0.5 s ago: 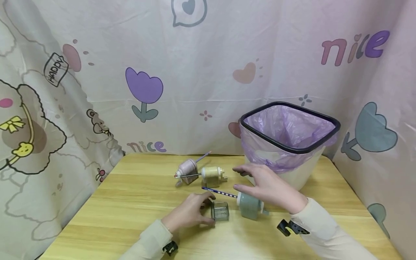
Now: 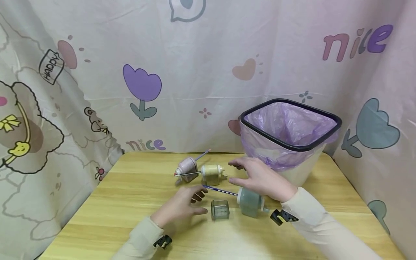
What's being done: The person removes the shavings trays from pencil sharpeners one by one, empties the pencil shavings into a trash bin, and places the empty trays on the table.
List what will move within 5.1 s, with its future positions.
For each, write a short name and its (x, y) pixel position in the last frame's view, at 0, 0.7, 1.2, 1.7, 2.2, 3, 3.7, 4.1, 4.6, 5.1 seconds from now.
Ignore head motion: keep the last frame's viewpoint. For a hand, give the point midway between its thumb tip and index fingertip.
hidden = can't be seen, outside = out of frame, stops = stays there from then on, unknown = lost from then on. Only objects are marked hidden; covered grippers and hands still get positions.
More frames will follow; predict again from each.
left hand: (203, 204) (190, 196) (187, 195) (185, 195) (185, 196) (184, 197) (186, 198) (185, 197) (185, 196) (184, 193)
right hand: (225, 172) (217, 168) (214, 166) (213, 165) (212, 167) (211, 172) (209, 175) (210, 175) (209, 176) (209, 173)

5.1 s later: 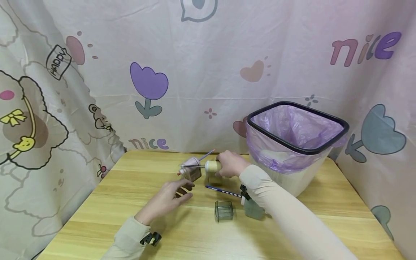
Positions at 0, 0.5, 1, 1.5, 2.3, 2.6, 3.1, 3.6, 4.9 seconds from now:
yellow pencil sharpener with pencil: (214, 168) (215, 165) (217, 165) (221, 166) (237, 174) (244, 180) (254, 190) (258, 192) (256, 194)
yellowish transparent shavings tray: (213, 177) (213, 174) (214, 174) (217, 177) (231, 186) (236, 192) (247, 204) (252, 207) (251, 207)
left hand: (189, 193) (189, 191) (190, 184) (194, 180) (207, 183) (216, 186) (232, 193) (245, 197) (244, 199)
right hand: (213, 173) (214, 170) (214, 168) (219, 170) (233, 176) (241, 182) (250, 192) (254, 194) (256, 198)

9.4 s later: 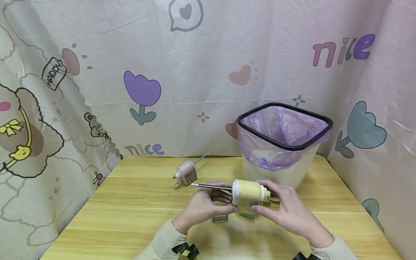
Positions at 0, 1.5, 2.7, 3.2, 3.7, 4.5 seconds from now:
yellow pencil sharpener with pencil: (248, 193) (252, 195) (260, 203) (264, 205) (279, 200) (292, 206)
yellowish transparent shavings tray: (242, 207) (241, 205) (243, 207) (245, 208) (245, 202) (236, 196)
left hand: (233, 201) (232, 202) (238, 209) (238, 211) (233, 204) (226, 195)
right hand: (249, 198) (252, 200) (255, 207) (259, 209) (275, 205) (290, 208)

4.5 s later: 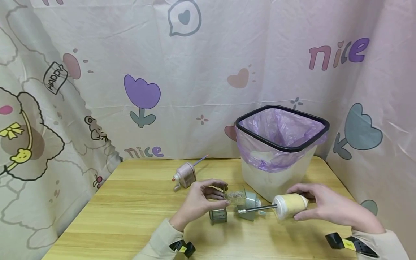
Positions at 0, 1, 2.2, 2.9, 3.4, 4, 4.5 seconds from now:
yellow pencil sharpener with pencil: (290, 207) (291, 213) (290, 214) stops
yellowish transparent shavings tray: (235, 197) (230, 189) (229, 189) (227, 189) (227, 189) (226, 187) (208, 170)
left hand: (224, 196) (220, 191) (218, 190) (217, 190) (217, 190) (215, 188) (197, 173)
right hand: (288, 209) (289, 214) (289, 217) (289, 218) (290, 218) (292, 208) (327, 156)

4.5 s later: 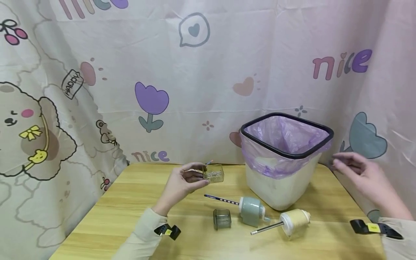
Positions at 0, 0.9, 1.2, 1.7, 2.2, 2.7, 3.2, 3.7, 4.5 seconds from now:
yellowish transparent shavings tray: (213, 173) (224, 144) (241, 139) (261, 133) (272, 131) (273, 131) (275, 132) hidden hidden
left hand: (203, 176) (214, 145) (231, 140) (253, 133) (267, 130) (271, 130) (271, 128) (275, 128) (280, 131)
right hand: (332, 163) (328, 132) stops

